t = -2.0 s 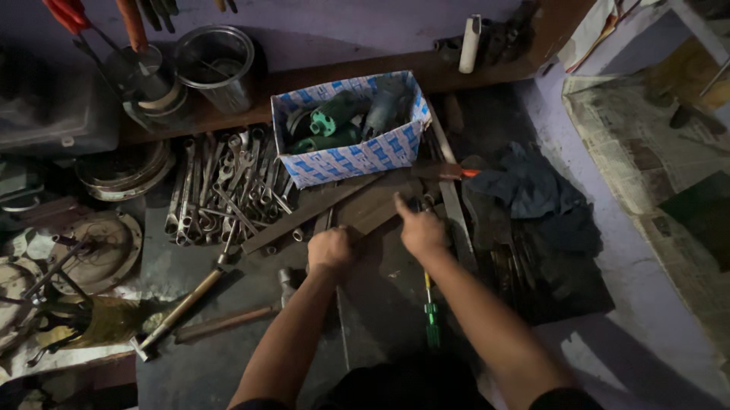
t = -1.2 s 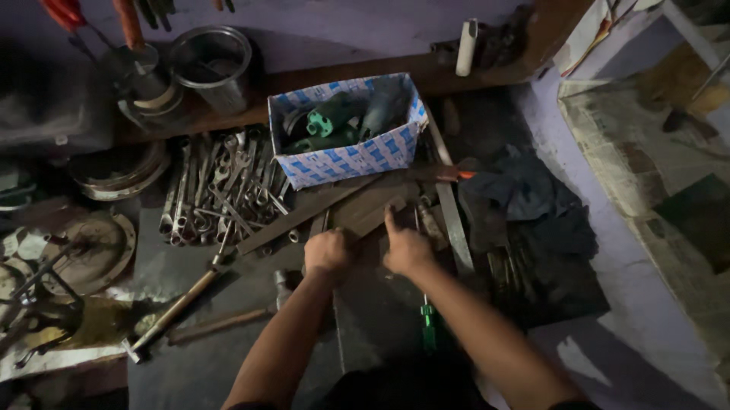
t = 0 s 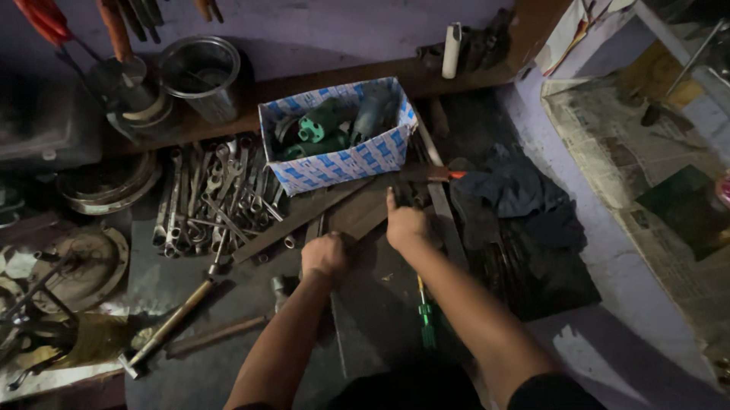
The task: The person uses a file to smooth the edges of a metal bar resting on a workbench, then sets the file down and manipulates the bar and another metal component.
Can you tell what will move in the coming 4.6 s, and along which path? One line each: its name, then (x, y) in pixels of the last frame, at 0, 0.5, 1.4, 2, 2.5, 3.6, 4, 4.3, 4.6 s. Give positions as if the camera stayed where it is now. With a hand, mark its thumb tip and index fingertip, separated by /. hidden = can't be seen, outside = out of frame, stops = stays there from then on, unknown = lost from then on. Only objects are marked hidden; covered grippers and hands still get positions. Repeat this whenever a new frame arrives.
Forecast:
small thin metal file: hidden hidden (409, 202) hidden hidden hidden (388, 211) (392, 200) (393, 199)
right hand: (399, 223)/(393, 188) (395, 220)/(393, 186) (399, 233)/(387, 194) (398, 231)/(385, 197) (383, 228)/(378, 203) (391, 230)/(380, 205) (384, 223)/(374, 212) (393, 205)/(392, 194) (394, 202)/(394, 196)

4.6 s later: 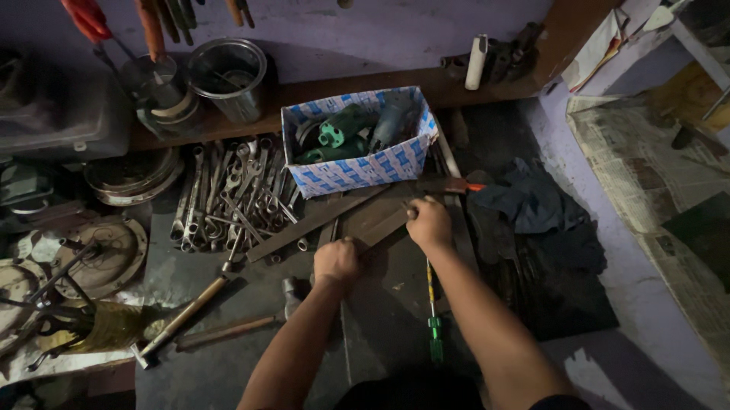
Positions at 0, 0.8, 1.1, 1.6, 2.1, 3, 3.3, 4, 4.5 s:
small thin metal file: (409, 208) (386, 226) (379, 226) (396, 215) (400, 211) (377, 235) (399, 221) (426, 204) (373, 229)
right hand: (410, 212)/(411, 205) (384, 222)/(392, 220) (381, 223)/(388, 219) (393, 213)/(399, 213) (395, 211)/(399, 206) (382, 235)/(381, 232) (402, 216)/(400, 217) (425, 206)/(431, 201) (381, 236)/(376, 230)

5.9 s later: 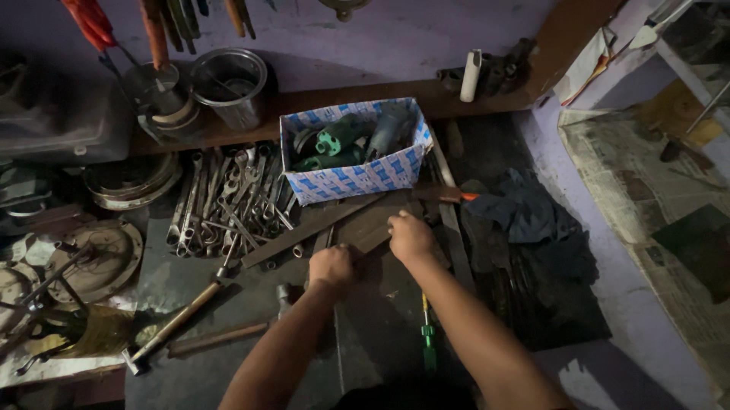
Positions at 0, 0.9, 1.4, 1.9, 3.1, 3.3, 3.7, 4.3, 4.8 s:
small thin metal file: (391, 228) (392, 228) (396, 226) (397, 227) (376, 241) (393, 231) (398, 230) (386, 243) (404, 228)
left hand: (355, 262)/(346, 258) (391, 335)/(392, 312) (388, 348)/(386, 330) (361, 273)/(338, 254) (351, 263)/(346, 263) (361, 269)/(347, 266) (349, 261)/(346, 264) (351, 266)/(344, 266) (346, 261)/(343, 267)
right hand: (393, 230)/(393, 226) (391, 228)/(393, 226) (396, 230)/(397, 225) (396, 228)/(395, 223) (381, 246)/(378, 239) (391, 232)/(388, 223) (393, 228)/(394, 223) (388, 242)/(386, 238) (399, 225)/(399, 222)

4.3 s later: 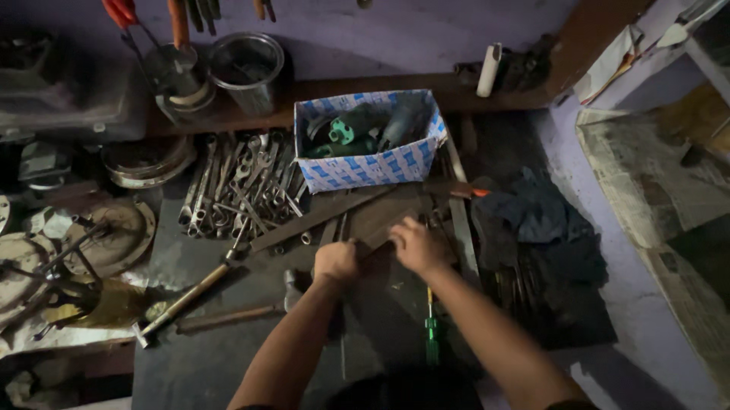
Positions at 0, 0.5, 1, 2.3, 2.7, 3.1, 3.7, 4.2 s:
flat rusty metal bar: (372, 239) (377, 241) (374, 242) (369, 245) (370, 244) (370, 246) (365, 222) (383, 207)
small thin metal file: (395, 236) (414, 222) (371, 246) (393, 229) (385, 237) (374, 246) (453, 228) (452, 226)
left hand: (359, 257)/(352, 257) (354, 251)/(351, 258) (360, 257)/(352, 261) (358, 262)/(350, 258) (352, 254)/(349, 256) (355, 260)/(351, 261) (348, 229)/(345, 216) (397, 193)/(390, 168)
right hand: (396, 235)/(395, 231) (408, 219)/(409, 216) (383, 243)/(380, 240) (396, 224)/(396, 220) (388, 236)/(387, 231) (374, 247)/(373, 239) (445, 227)/(445, 224) (446, 226)/(444, 225)

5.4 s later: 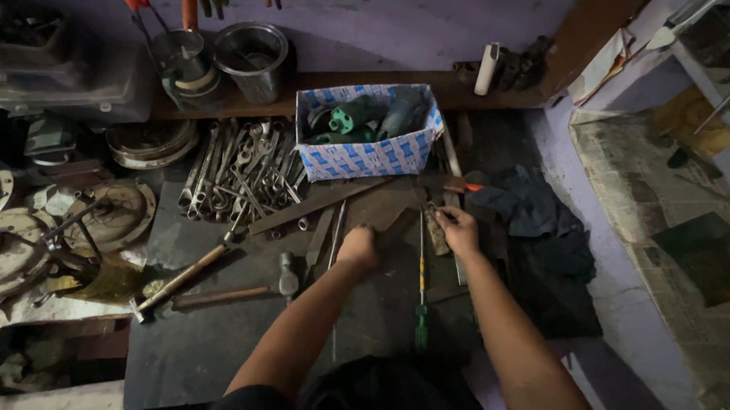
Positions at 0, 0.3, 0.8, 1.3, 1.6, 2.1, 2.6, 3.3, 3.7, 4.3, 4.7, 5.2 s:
flat rusty metal bar: (386, 237) (378, 226) (377, 232) (368, 229) (369, 229) (368, 231) (372, 230) (361, 223) (357, 225) stops
small thin metal file: (443, 214) (443, 216) (427, 218) (402, 219) (403, 219) (401, 217) (400, 215) (387, 213) (363, 230) (420, 226) stops
dark gray sandpaper piece: (493, 233) (493, 233) (493, 233) (493, 233) (493, 233) (493, 233) (493, 233) (493, 233) (493, 233) (472, 207) (540, 195) (458, 170)
red-handled paintbrush: (454, 184) (454, 184) (454, 184) (454, 184) (454, 184) (454, 184) (454, 184) (454, 184) (454, 184) (454, 184) (582, 168) (545, 229)
left hand: (371, 248)/(375, 237) (369, 242)/(379, 223) (357, 244)/(356, 236) (351, 241)/(348, 239) (347, 236)/(353, 225) (352, 248)/(339, 245) (352, 240)/(351, 237) (342, 234)/(342, 232) (340, 235)/(341, 234) (339, 235)/(340, 231) (341, 238)/(342, 234) (337, 245)/(339, 237)
right hand: (438, 215)/(438, 212) (437, 217)/(436, 215) (426, 220)/(425, 212) (399, 218)/(398, 211) (402, 218)/(401, 212) (399, 218)/(398, 211) (399, 215)/(398, 208) (384, 213)/(388, 209) (365, 228)/(366, 219) (460, 217)/(483, 184) (520, 186)/(520, 185) (461, 197)/(472, 160)

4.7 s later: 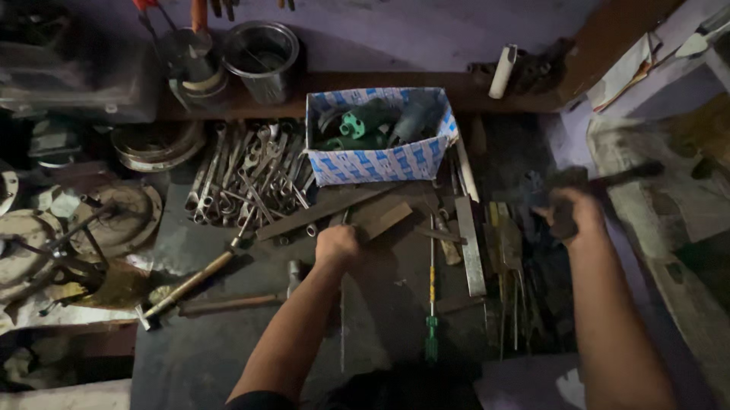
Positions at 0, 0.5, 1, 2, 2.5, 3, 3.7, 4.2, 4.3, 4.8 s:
dark gray sandpaper piece: (563, 205) (481, 180) (391, 216) (410, 201) (376, 213) (386, 213) (392, 206) (396, 209) (373, 220) (391, 231)
red-handled paintbrush: (610, 179) (574, 246) stops
right hand: (543, 196)/(542, 194) (484, 208)/(496, 170) (385, 241)/(407, 200) (407, 217)/(413, 183) (375, 234)/(375, 205) (383, 228)/(386, 199) (384, 220)/(389, 192) (389, 225)/(393, 200) (371, 244)/(370, 216) (381, 251)/(382, 222)

